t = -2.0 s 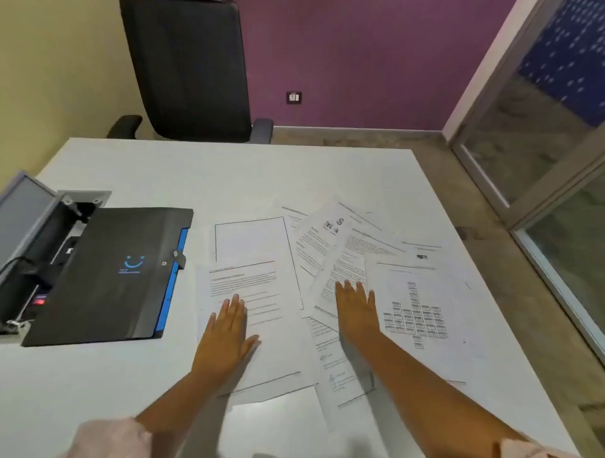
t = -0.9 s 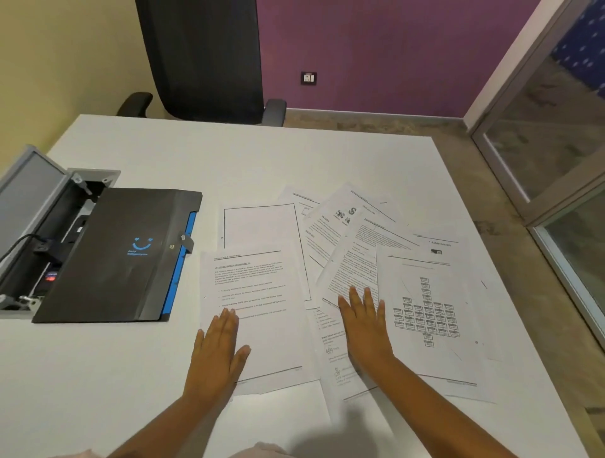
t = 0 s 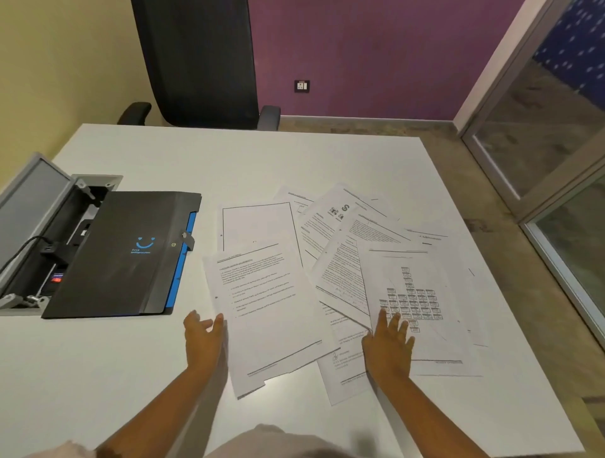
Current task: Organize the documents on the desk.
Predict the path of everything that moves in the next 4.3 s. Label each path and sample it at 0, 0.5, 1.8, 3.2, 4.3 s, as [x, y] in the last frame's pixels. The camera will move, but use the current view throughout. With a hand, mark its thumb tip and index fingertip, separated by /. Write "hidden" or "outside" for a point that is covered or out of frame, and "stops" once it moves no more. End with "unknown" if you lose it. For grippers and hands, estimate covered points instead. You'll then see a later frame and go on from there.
sheet with short paragraph and spaced lines: [268, 314] [282, 312] [266, 361] hidden hidden
sheet with organization chart: [413, 302] [413, 303] [292, 294] [336, 248] [321, 271]
left hand: [221, 316]/[197, 311] [237, 322]/[238, 321] [250, 293]/[265, 311] [299, 241]/[301, 221] [291, 283]/[286, 268]
right hand: [368, 329]/[388, 308] [365, 327]/[389, 310] [268, 327]/[273, 304] [364, 242]/[376, 227] [337, 283]/[353, 277]

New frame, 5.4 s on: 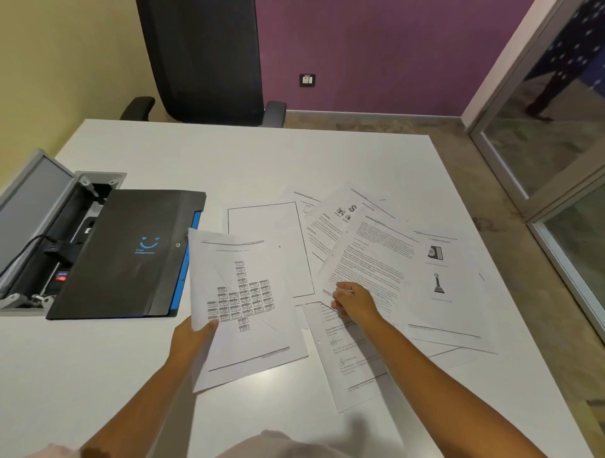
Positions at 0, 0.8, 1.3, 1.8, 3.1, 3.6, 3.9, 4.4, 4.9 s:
sheet with organization chart: [243, 300] [236, 317] [240, 333] stops
chapter title sheet with border: [272, 247] [303, 233] [359, 232] [291, 254] [274, 281] [237, 262] [257, 229] hidden hidden
sheet of dense text: [372, 263] [372, 263] [372, 263] [372, 263] [349, 246] [288, 286] [307, 274] [305, 269] [268, 276]
left hand: [218, 317]/[213, 313] [196, 328]/[195, 336] [201, 330]/[190, 314] [230, 295]/[238, 299] [235, 319]/[236, 314] [252, 318]/[250, 311] [258, 308]/[263, 299] [278, 286]/[273, 270] [230, 263]/[226, 259]
right hand: [337, 294]/[336, 286] [356, 287]/[352, 286] [387, 291]/[388, 289] [344, 310]/[342, 305] [376, 303]/[376, 294] [333, 330]/[332, 318] [351, 312]/[354, 299] [348, 287]/[353, 272] [310, 297]/[307, 283]

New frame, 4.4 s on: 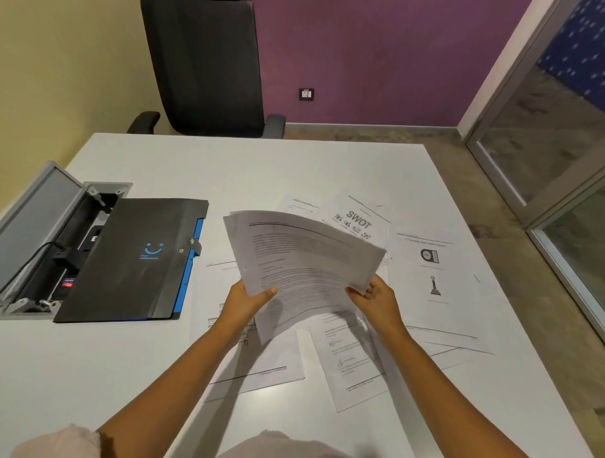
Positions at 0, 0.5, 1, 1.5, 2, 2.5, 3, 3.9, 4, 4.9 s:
sheet with organization chart: [246, 326] [246, 326] [246, 326] [239, 191] hidden hidden hidden hidden hidden hidden
sheet of dense text: [302, 269] [265, 277] [244, 345] [236, 274] [258, 270] [228, 312] [238, 305] [254, 308] stops
sheet with SWOT heading: [354, 227] [354, 227] [354, 227] [354, 227] [354, 227] [354, 227] [354, 227] [336, 214] [338, 217] [314, 191]
left hand: [277, 286]/[272, 271] [232, 265]/[228, 262] [207, 344]/[186, 344] [207, 289]/[203, 275] [237, 295]/[232, 283] [209, 332]/[204, 323] [202, 319]/[187, 298] [209, 316]/[194, 298] [210, 316]/[193, 297] [222, 290]/[231, 299]
right hand: [345, 288]/[349, 273] [308, 298]/[305, 285] [292, 333]/[302, 323] [301, 300]/[299, 288] [300, 314]/[304, 301] [308, 310]/[306, 306] [352, 289]/[350, 282] [349, 280]/[357, 273] [353, 283]/[359, 275] [311, 245]/[312, 219]

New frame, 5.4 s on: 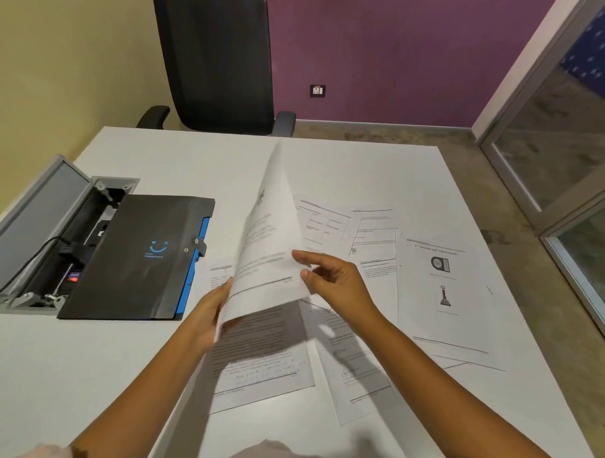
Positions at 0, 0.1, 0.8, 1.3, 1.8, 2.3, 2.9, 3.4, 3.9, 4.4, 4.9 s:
sheet of dense text: [257, 335] [257, 335] [257, 335] [257, 335] [257, 335] [257, 335] [257, 335] [257, 335] [248, 258] [239, 181] hidden
sheet with SWOT heading: [268, 246] [260, 251] [257, 298] [260, 298] [259, 304] [226, 271] hidden hidden hidden hidden hidden
sheet with table and text: [323, 236] [323, 236] [316, 248] [347, 234] [305, 268] [283, 306] [342, 274] [306, 284] [260, 352] [255, 279] [259, 298]
left hand: [237, 280]/[248, 282] [229, 286]/[236, 285] [218, 323]/[220, 321] [225, 326]/[224, 322] [231, 319]/[236, 319] [245, 315]/[243, 308] [288, 288]/[291, 272] [261, 289]/[259, 282] [221, 352]/[202, 350] [227, 298]/[218, 281] [233, 312]/[227, 301]
right hand: [301, 271]/[294, 251] [323, 273]/[318, 256] [330, 290]/[328, 290] [387, 264]/[384, 252] [357, 308]/[352, 296] [339, 331]/[333, 320] [368, 287]/[379, 268] [342, 292]/[349, 272] [297, 346]/[308, 322] [308, 292]/[310, 276] [299, 319]/[304, 302]

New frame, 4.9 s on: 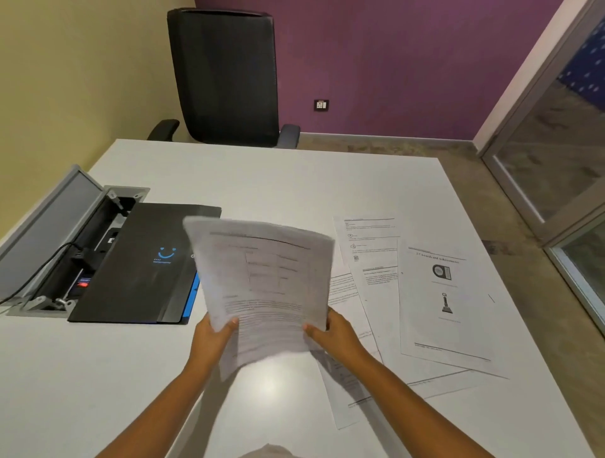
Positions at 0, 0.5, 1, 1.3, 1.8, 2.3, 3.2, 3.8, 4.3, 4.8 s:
sheet with table and text: [267, 291] [249, 325] [234, 318] stops
sheet with two product pictures: [447, 304] [447, 304] [447, 304] [447, 304] [446, 305] [306, 297] [294, 316] [275, 377] [269, 333] [276, 342]
mostly blank sheet with one paragraph: [388, 316] [388, 316] [388, 316] [388, 316] [388, 316] [388, 316] [411, 315] [308, 305] [311, 309] [328, 329]
left hand: [239, 315]/[233, 304] [227, 341]/[219, 336] [220, 328]/[213, 317] [216, 330]/[211, 320] [215, 315]/[212, 305] [280, 316]/[285, 327] [248, 344]/[252, 348] [248, 311]/[258, 319] [265, 319]/[264, 312] [284, 322]/[286, 318]
right hand: [302, 323]/[307, 307] [344, 340]/[349, 317] [385, 338]/[415, 322] [392, 338]/[416, 323] [416, 345]/[429, 317] [287, 359]/[285, 329] [395, 360]/[404, 329] [269, 351]/[271, 329] [371, 317]/[375, 304] [367, 335]/[368, 329]

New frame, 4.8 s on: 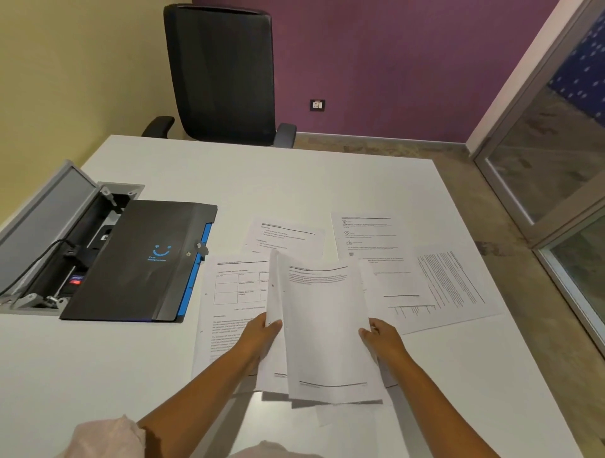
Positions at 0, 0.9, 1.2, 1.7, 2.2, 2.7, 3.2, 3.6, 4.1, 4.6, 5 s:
sheet with two product pictures: [272, 340] [332, 189] hidden hidden hidden hidden hidden hidden hidden hidden hidden
mostly blank sheet with one paragraph: [326, 326] [337, 273] [339, 292] [339, 290] [340, 292] [346, 279] [347, 281] [340, 288] [294, 300] [247, 325] [255, 318]
left hand: [280, 320]/[283, 316] [287, 268]/[278, 253] [288, 276]/[284, 264] [295, 283]/[293, 265] [292, 292]/[292, 277] [302, 281]/[293, 261] [307, 272]/[301, 252] [295, 300]/[292, 289] [250, 309]/[242, 305] [197, 350]/[185, 350] [222, 345]/[222, 343]
right hand: [362, 333]/[363, 328] [365, 299]/[372, 287] [365, 299]/[376, 292] [362, 294]/[376, 278] [359, 308]/[371, 301] [365, 298]/[376, 289] [376, 289]/[382, 267] [358, 310]/[370, 296] [341, 313]/[337, 307] [303, 352]/[305, 342] [302, 351]/[305, 334]

